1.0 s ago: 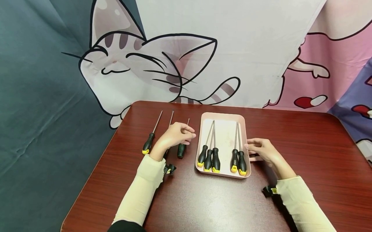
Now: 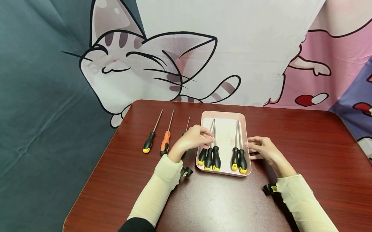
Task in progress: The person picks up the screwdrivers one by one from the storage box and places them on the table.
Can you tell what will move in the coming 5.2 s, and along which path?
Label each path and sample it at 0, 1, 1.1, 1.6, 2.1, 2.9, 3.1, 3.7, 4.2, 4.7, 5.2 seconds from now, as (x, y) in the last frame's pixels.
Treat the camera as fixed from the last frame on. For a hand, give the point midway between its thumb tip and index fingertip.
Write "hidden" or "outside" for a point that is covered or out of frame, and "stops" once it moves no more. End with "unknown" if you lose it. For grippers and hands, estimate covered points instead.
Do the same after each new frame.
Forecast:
left hand: (215, 139) (230, 147) (231, 147) (235, 149) (236, 157) (238, 154) (238, 154) (238, 155) (237, 155) (235, 152) (233, 150)

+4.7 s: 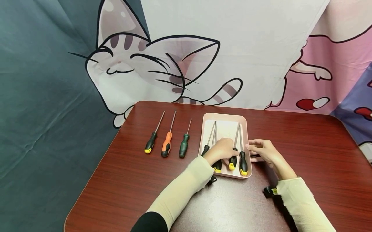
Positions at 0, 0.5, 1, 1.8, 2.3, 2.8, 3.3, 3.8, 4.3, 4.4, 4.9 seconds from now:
black and yellow screwdriver: (235, 151) (234, 150) (232, 146) (226, 143) (222, 142) (217, 139) (211, 136) (205, 133) (199, 131) (198, 131) (192, 130)
left hand: (236, 154) (234, 152) (231, 150) (225, 148) (220, 145) (214, 141) (209, 138) (202, 136) (198, 134) (197, 134) (192, 132)

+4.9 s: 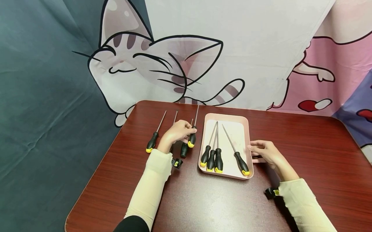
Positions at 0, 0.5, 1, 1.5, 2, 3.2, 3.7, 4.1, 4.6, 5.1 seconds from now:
black and yellow screwdriver: (194, 130) (189, 129) (184, 128) (175, 127) (166, 127) (145, 126) (141, 126) (138, 127) (137, 129) (138, 131)
left hand: (194, 132) (189, 129) (184, 129) (174, 128) (166, 128) (144, 126) (139, 127) (137, 128) (136, 130) (137, 131)

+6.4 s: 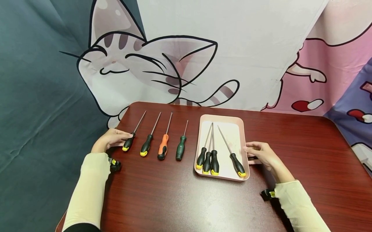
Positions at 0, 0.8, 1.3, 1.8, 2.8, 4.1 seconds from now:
left hand: (131, 137) (130, 137) (130, 136) (128, 135) (137, 129) (169, 137)

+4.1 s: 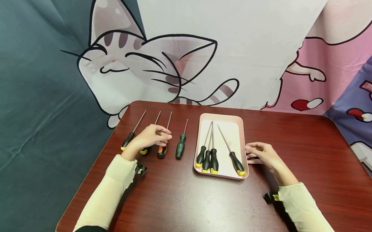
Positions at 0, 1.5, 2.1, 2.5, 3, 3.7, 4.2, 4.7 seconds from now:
left hand: (169, 136) (199, 139) stops
right hand: (247, 148) (250, 146) (242, 147) (237, 149) (233, 152) (234, 163) (232, 162) (232, 159)

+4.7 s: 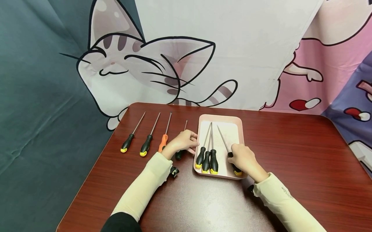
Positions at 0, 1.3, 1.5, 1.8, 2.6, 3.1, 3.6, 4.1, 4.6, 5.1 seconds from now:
black and yellow screwdriver: (231, 155) (233, 146) (235, 145) (237, 144) (245, 144) (250, 145) (256, 147) (262, 149) (266, 150) (266, 152)
right hand: (232, 160) (233, 149) (235, 148) (237, 148) (245, 148) (251, 149) (258, 151) (264, 152) (268, 153) (268, 155)

